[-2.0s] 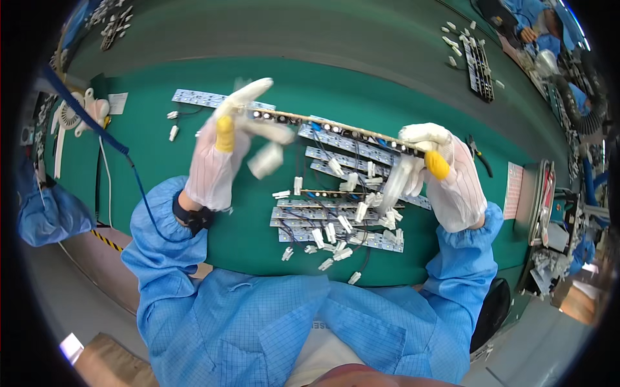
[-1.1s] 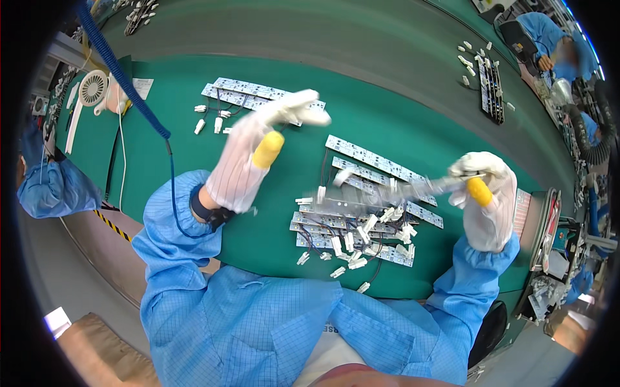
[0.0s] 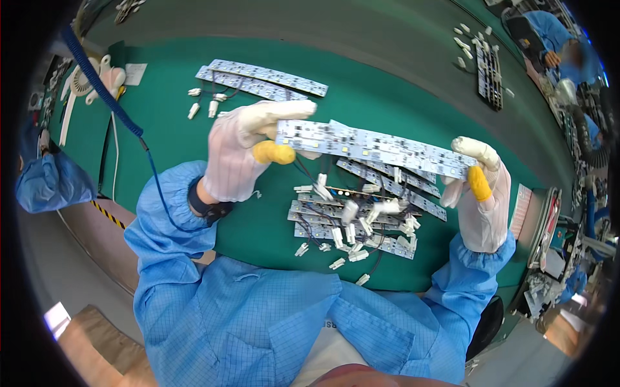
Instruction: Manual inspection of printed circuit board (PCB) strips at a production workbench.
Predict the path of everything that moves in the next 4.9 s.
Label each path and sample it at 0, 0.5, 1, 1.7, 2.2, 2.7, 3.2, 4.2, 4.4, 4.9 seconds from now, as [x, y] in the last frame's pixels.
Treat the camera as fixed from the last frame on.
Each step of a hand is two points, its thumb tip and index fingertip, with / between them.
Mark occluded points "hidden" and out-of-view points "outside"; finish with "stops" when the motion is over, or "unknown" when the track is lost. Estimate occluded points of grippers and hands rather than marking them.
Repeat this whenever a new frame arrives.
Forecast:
white LED circuit strip with wires: [378, 147] [356, 150] [346, 146] [362, 153] [362, 140] [369, 145] [359, 145] [342, 143] [344, 144] [367, 139]
left hand: [292, 149]/[306, 105] [267, 135]/[266, 92] [269, 123]/[274, 101] [277, 162]/[289, 117] [277, 122]/[286, 93] [281, 142]/[294, 108] [280, 115]/[283, 86] [253, 129]/[268, 91] [256, 144]/[264, 93] [275, 132]/[284, 115]
right hand: [481, 174]/[455, 141] [464, 179]/[449, 150] [481, 199]/[444, 155] [467, 179]/[445, 141] [472, 185]/[444, 143] [482, 185]/[445, 142] [476, 208]/[439, 152] [472, 181]/[441, 147] [471, 183]/[442, 141] [473, 172]/[435, 150]

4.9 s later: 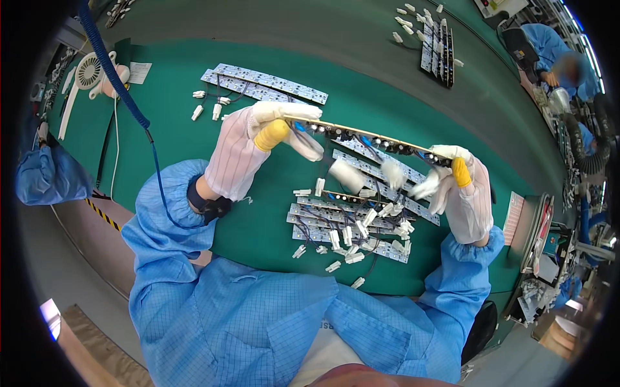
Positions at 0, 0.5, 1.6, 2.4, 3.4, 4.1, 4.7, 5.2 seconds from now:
white LED circuit strip with wires: [371, 139] [373, 139] [249, 71] stops
bunch of wired circuit strips: [437, 52] [437, 52] [437, 52] [437, 52] [437, 52] [397, 17] [407, 117] [404, 126]
left hand: [288, 128]/[295, 112] [271, 98]/[291, 100] [254, 51]/[268, 28] [426, 188]/[455, 150] [327, 163]/[348, 107] [273, 121]/[275, 72] [346, 162]/[360, 110] [343, 165]/[362, 141]
right hand: [469, 171]/[436, 152] [475, 181]/[434, 162] [535, 185]/[464, 113] [516, 173]/[444, 129] [489, 183]/[415, 115] [404, 45]/[406, 16] [436, 151]/[439, 110] [449, 135]/[443, 119]

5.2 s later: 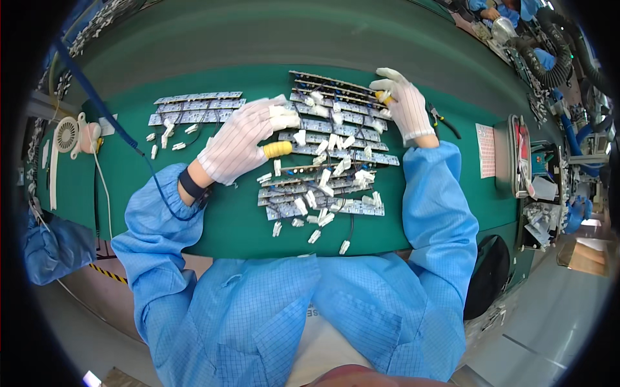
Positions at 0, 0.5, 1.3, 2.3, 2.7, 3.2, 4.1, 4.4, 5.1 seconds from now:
white LED circuit strip with wires: [335, 80] [336, 124] [337, 134] [303, 145] [320, 151] [322, 154] [311, 148] [315, 147] [307, 145]
left hand: [287, 148]/[296, 122] [190, 105]/[264, 101] [278, 171]/[260, 121] [250, 179]/[240, 137] [251, 168]/[244, 131] [233, 155]/[228, 122] [237, 163]/[228, 125] [246, 159]/[243, 127] [237, 156]/[233, 125]
right hand: [387, 92]/[376, 80] [401, 122]/[397, 113] [428, 138]/[406, 112] [416, 141]/[405, 117] [426, 148]/[416, 124] [417, 159]/[405, 133] [427, 151]/[403, 123] [425, 146]/[402, 120] [425, 153]/[401, 121]

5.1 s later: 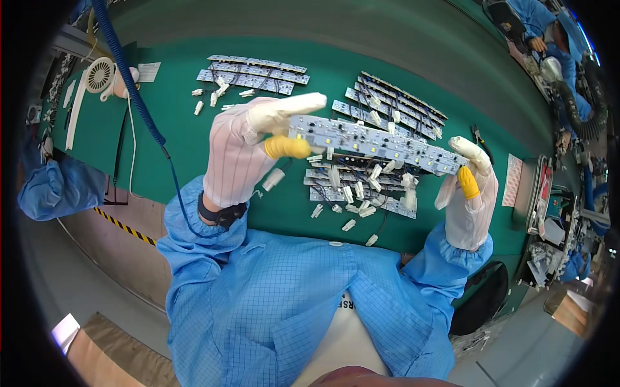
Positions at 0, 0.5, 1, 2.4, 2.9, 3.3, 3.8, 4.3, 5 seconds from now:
white LED circuit strip with wires: [381, 144] [366, 145] [371, 138] [267, 56] stops
white LED circuit strip with wires: hidden hidden hidden [399, 90] [356, 136] [380, 144] [379, 145] [366, 141] [363, 134]
left hand: [303, 136]/[302, 103] [294, 102]/[291, 71] [297, 135]/[313, 121] [214, 44]/[219, 30] [289, 100]/[336, 109] [318, 152]/[325, 112] [308, 164]/[312, 110] [283, 132]/[285, 102] [260, 99]/[267, 80]
right hand: [477, 179]/[454, 139] [462, 203]/[438, 156] [464, 160]/[435, 146] [435, 113]/[436, 100] [427, 165]/[430, 147] [460, 154]/[447, 133] [475, 162]/[454, 135] [462, 168]/[450, 136] [456, 173]/[431, 144]

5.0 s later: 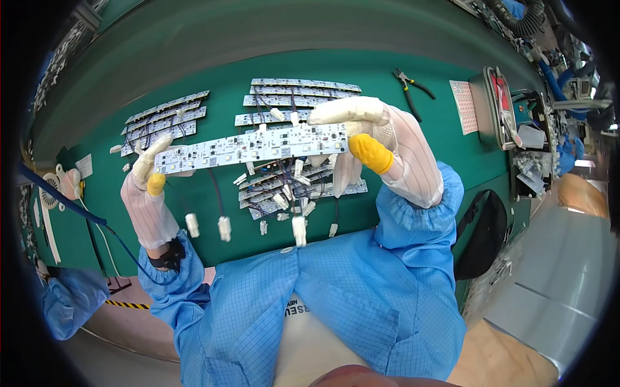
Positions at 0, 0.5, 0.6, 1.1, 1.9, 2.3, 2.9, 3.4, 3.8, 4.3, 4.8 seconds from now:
white LED circuit strip with wires: [250, 147] [252, 147] [253, 145] [262, 141] [265, 139] [251, 145] [260, 134] [255, 133] [257, 127] [168, 97] [168, 97]
white LED circuit strip with wires: hidden hidden hidden hidden hidden hidden hidden hidden hidden [302, 79] [261, 133]
left hand: [159, 159]/[163, 135] [168, 177]/[160, 142] [171, 180]/[164, 143] [195, 191]/[178, 149] [189, 180]/[179, 151] [177, 149]/[167, 125] [185, 163]/[182, 146] [161, 161]/[174, 143] [166, 142]/[178, 124] [134, 102]/[126, 91] [158, 156]/[224, 124]
right hand: [349, 143]/[324, 120] [349, 131]/[328, 104] [353, 126]/[332, 100] [354, 107]/[335, 91] [354, 112]/[335, 96] [345, 164]/[311, 123] [358, 113]/[337, 110] [352, 100]/[332, 122] [337, 127]/[326, 95] [348, 84]/[345, 68] [336, 118]/[326, 107]

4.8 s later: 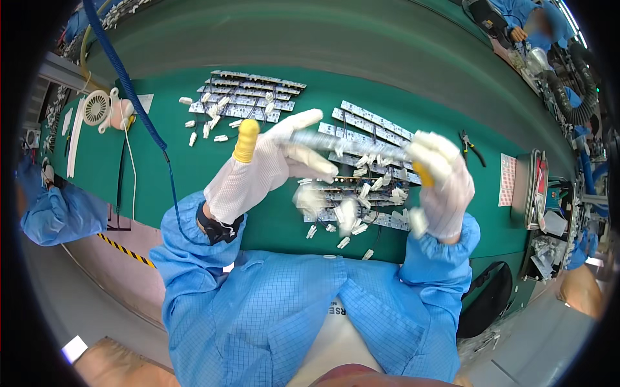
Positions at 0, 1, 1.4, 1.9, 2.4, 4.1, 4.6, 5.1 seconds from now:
white LED circuit strip with wires: [351, 146] [359, 160] [346, 159] [335, 157] [331, 156] [351, 138] [402, 179] [381, 174]
left hand: [269, 124]/[321, 125] [285, 176]/[286, 137] [267, 156]/[267, 130] [249, 150]/[246, 119] [241, 142]/[240, 116] [350, 133]/[346, 129] [396, 174]/[391, 174] [352, 180]/[372, 165]
right hand: [416, 158]/[414, 146] [456, 168]/[436, 141] [448, 172]/[428, 146] [429, 175]/[414, 148] [428, 181]/[412, 148] [509, 165]/[517, 159] [458, 202]/[478, 147] [427, 196]/[418, 169]

